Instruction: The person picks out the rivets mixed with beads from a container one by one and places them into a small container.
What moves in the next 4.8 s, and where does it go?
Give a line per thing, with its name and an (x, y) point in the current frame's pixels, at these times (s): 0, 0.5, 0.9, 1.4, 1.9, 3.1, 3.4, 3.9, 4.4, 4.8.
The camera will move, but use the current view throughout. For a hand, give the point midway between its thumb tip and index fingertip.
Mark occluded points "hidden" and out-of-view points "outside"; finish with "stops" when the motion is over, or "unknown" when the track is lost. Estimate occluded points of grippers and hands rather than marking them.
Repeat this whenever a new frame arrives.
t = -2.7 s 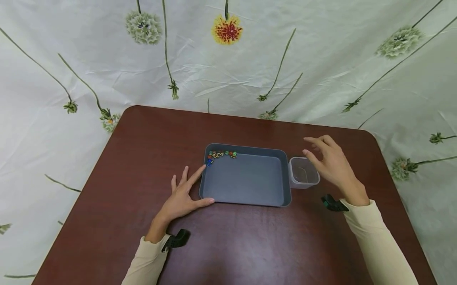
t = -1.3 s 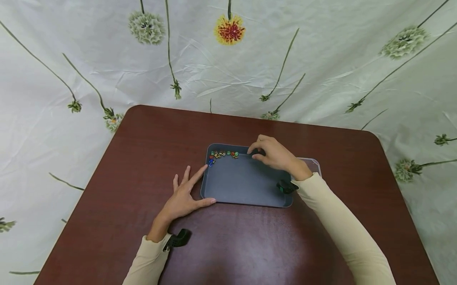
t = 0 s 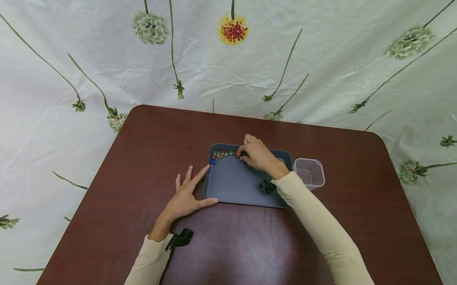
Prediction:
right hand: (229, 157) (228, 159) (230, 158) (230, 158) (231, 158) (245, 153) (253, 153) (268, 154) (279, 158) (287, 161)

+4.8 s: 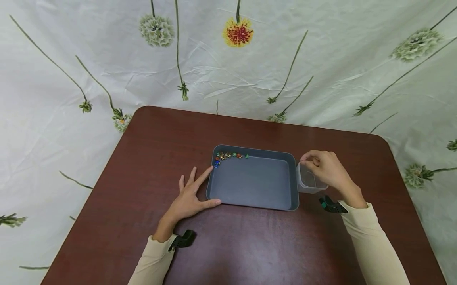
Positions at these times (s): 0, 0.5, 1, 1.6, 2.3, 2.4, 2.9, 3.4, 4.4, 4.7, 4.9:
right hand: (291, 163) (295, 166) (297, 165) (292, 165) (289, 165) (288, 166) (285, 166) (279, 164) (262, 164) (256, 163) (253, 162)

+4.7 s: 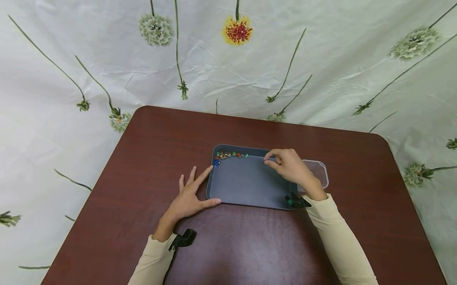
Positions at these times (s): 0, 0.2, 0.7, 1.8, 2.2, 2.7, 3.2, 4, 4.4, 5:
right hand: (255, 161) (252, 161) (242, 161) (229, 157) (231, 156) (232, 157) (235, 156) stops

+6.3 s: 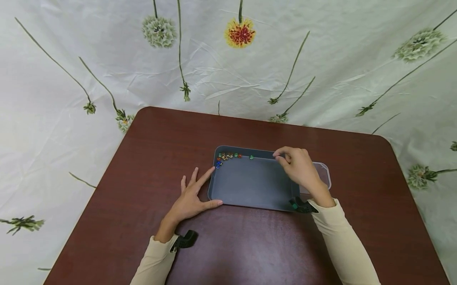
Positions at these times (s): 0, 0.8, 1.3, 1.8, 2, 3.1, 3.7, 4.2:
small gold metal rivet: (274, 156) (296, 162) (305, 165) (310, 166) (309, 167) (308, 186) stops
right hand: (264, 156) (287, 163) (296, 166) (301, 167) (301, 167) (297, 168) (292, 169) (288, 170)

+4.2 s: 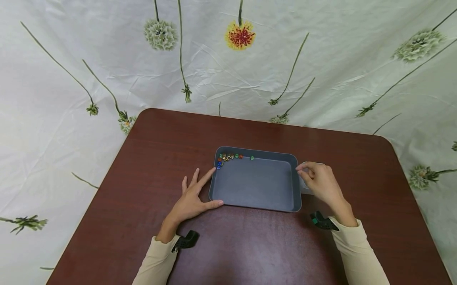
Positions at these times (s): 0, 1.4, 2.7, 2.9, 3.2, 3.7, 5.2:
right hand: (288, 170) (269, 166) (248, 163) (244, 163) (239, 163) (227, 163) (213, 165)

